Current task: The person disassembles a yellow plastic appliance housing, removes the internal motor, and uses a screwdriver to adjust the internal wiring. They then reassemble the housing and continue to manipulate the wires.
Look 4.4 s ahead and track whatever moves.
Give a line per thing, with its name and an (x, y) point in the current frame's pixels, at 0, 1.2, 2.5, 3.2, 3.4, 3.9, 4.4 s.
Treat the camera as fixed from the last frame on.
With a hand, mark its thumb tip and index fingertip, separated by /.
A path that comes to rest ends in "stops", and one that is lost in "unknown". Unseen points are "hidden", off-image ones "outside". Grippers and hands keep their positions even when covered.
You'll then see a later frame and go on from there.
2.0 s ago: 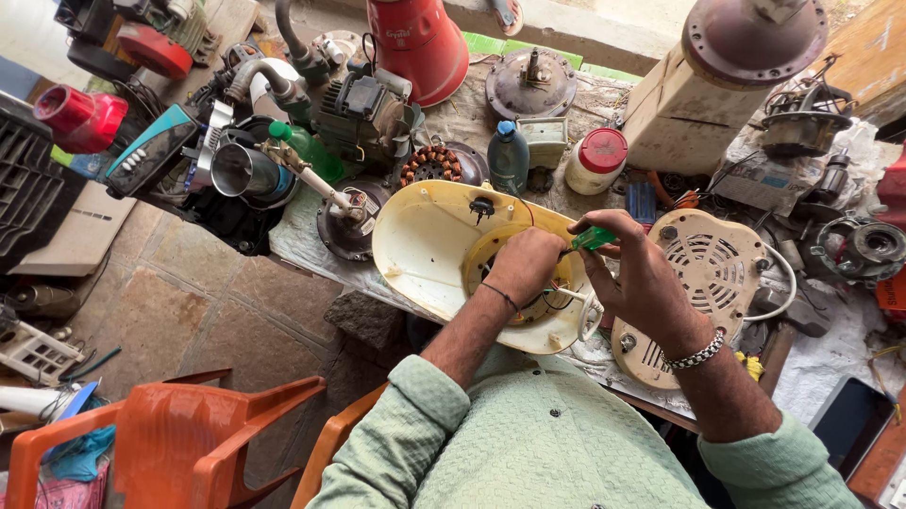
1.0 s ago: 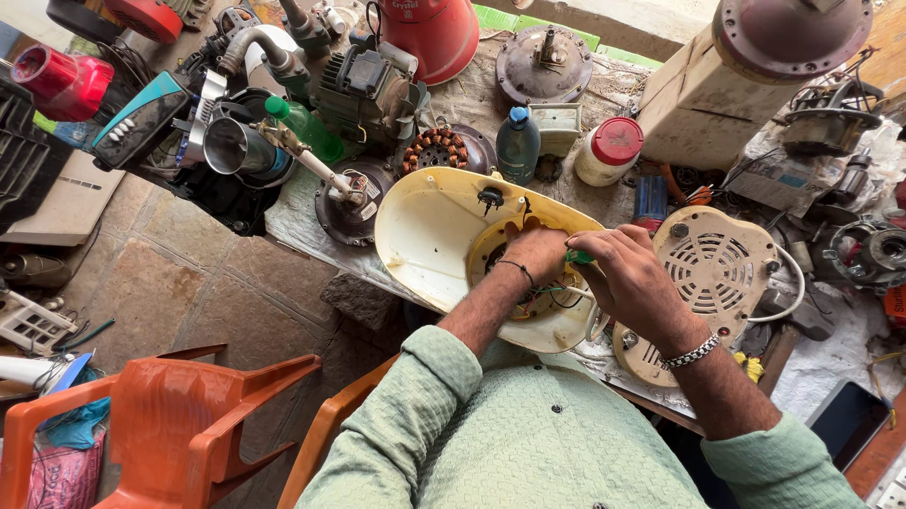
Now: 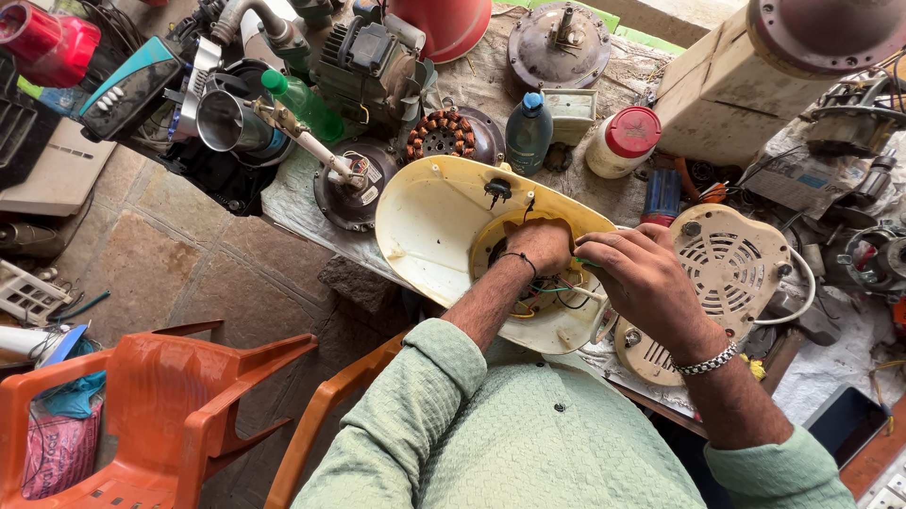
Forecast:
right hand: (585, 270)/(579, 253) (584, 263)/(575, 227) (575, 257)/(561, 220) (578, 259)/(575, 212) stops

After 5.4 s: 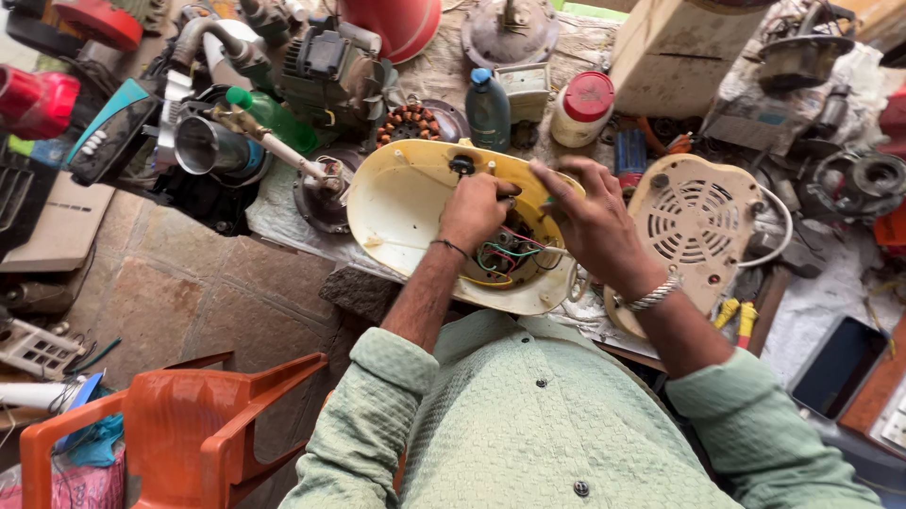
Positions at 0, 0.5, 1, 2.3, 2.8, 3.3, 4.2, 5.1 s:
green-handled screwdriver: (548, 206) (550, 207) (545, 209) (544, 204) (550, 201) (546, 211) (540, 166) (502, 161)
left hand: (513, 203)/(517, 187) (494, 203)/(495, 196) (490, 200)/(482, 192) (473, 212)/(477, 211) (469, 216)/(474, 200) (467, 216)/(476, 201) (499, 197)/(492, 195) (489, 198)/(481, 199)
right hand: (548, 215)/(534, 171) (542, 218)/(528, 176) (546, 210)/(529, 174) (547, 211)/(535, 178) (551, 214)/(535, 188) (550, 218)/(527, 194) (552, 169)/(554, 129) (497, 168)/(496, 115)

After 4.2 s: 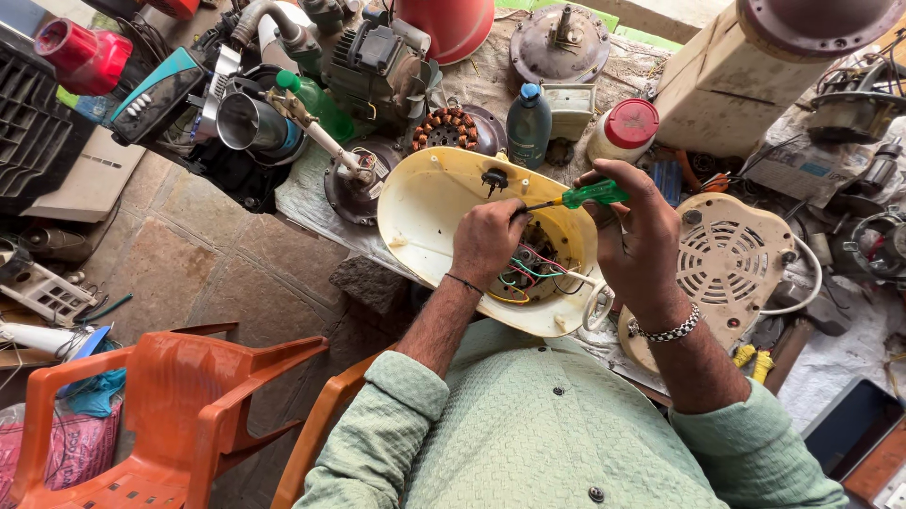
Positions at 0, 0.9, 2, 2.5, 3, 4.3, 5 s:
green-handled screwdriver: (578, 197) (540, 186) (513, 209) (507, 205) stops
left hand: (527, 217)/(520, 213) (516, 215)/(508, 215) (509, 222)/(522, 209) (508, 224)/(519, 212) (507, 220)/(519, 209) stops
right hand: (588, 201)/(597, 163) (534, 193)/(542, 141) (518, 216)/(507, 196) (511, 212)/(489, 179) (506, 211)/(478, 179) (508, 201)/(475, 168) (508, 205)/(478, 166)

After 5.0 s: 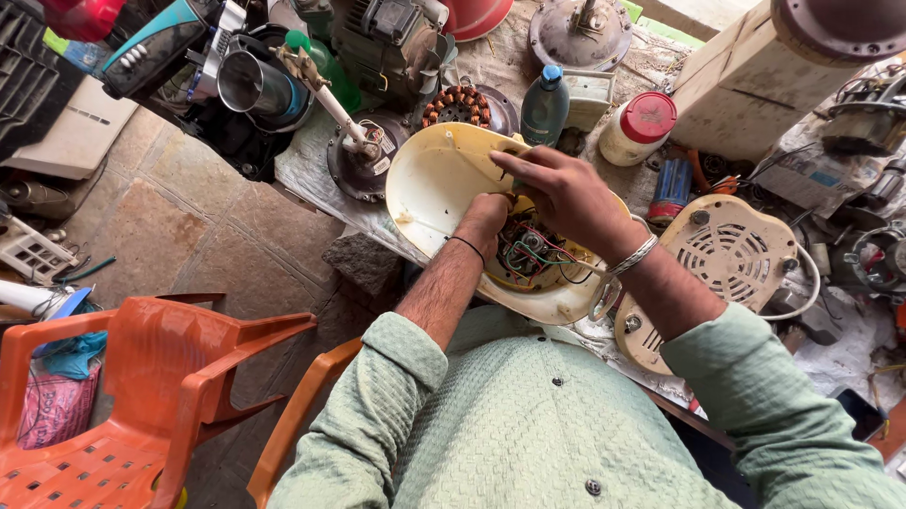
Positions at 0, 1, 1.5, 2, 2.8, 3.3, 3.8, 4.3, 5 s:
right hand: (521, 188)/(496, 144) (517, 193)/(496, 154) (525, 207)/(492, 163) (522, 192)/(502, 146) (524, 198)/(496, 151) (521, 194)/(495, 164) (534, 204)/(491, 173) (533, 192)/(502, 171) (536, 186)/(504, 166)

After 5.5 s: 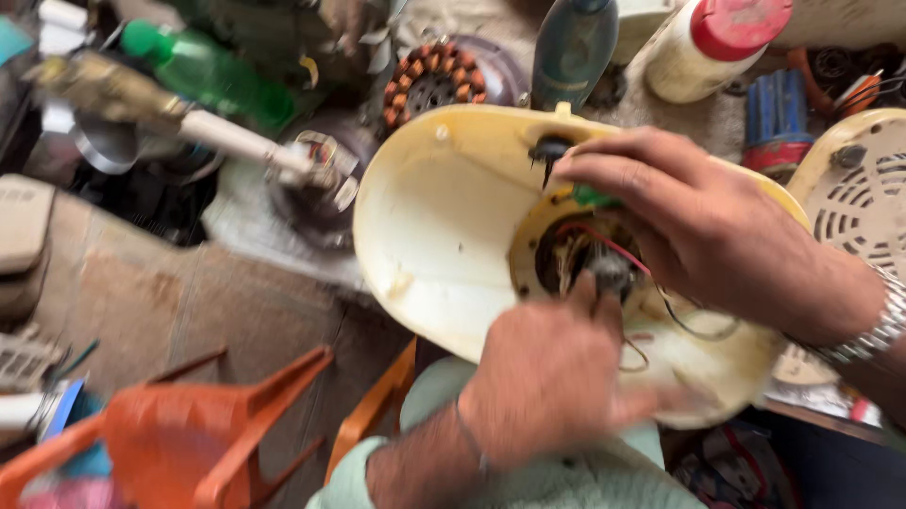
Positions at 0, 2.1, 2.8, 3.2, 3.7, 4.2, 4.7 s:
green-handled screwdriver: (586, 194) (652, 150) hidden hidden hidden hidden hidden
yellow plastic appliance housing: (566, 262) (566, 262) (615, 227) (624, 251) (613, 253) (620, 269) (620, 269)
red wire: (612, 246) (612, 246) (612, 246) (666, 331) (685, 275) (652, 251) (661, 230)
left hand: (671, 392)/(592, 318) (672, 171)/(648, 156) (699, 150)/(687, 136) (653, 340)/(677, 338) (625, 260)/(640, 250) (608, 254)/(618, 233) (588, 226)/(629, 211)
right hand: (600, 225)/(555, 175) (659, 154)/(658, 115) (717, 208)/(722, 181) (670, 295)/(679, 268) (689, 271)/(702, 247) (670, 240)/(680, 205) (714, 237)/(704, 207)

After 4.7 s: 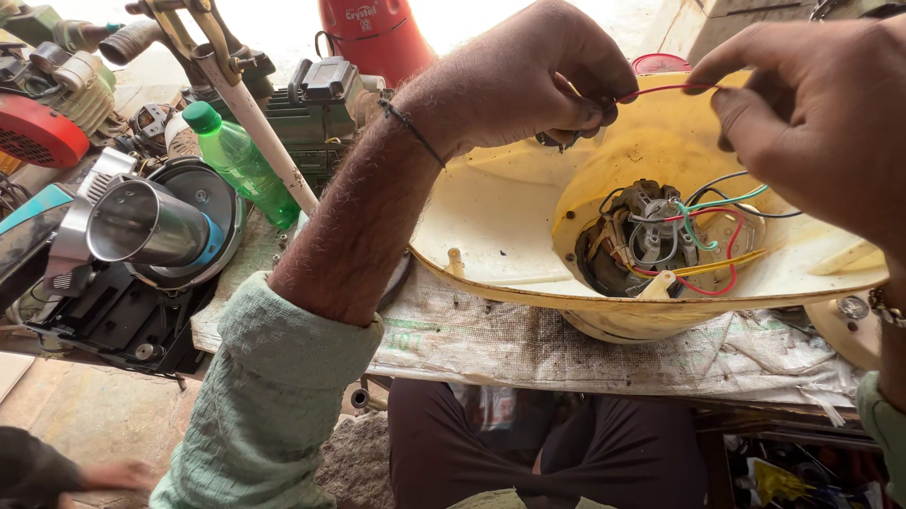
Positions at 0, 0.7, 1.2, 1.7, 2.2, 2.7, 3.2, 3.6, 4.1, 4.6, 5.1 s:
red wire: (672, 88) (665, 117) (710, 92) (673, 95) (669, 127) (585, 148) (587, 151) (589, 151) (583, 152) (591, 155) (584, 153)
left hand: (602, 122)/(634, 96) (633, 126)/(619, 138) (598, 140)/(593, 119) (627, 103)/(621, 98) (585, 133)/(579, 132) (536, 136)/(549, 129) (552, 139)/(560, 108) (564, 152)/(563, 110) (544, 146)/(560, 113) (557, 145)/(547, 138) (547, 134)/(567, 116)
right hand: (725, 95)/(700, 83) (688, 116)/(693, 112) (737, 83)/(740, 89) (705, 100)/(708, 97) (648, 147)/(645, 127) (620, 154)/(609, 143) stops

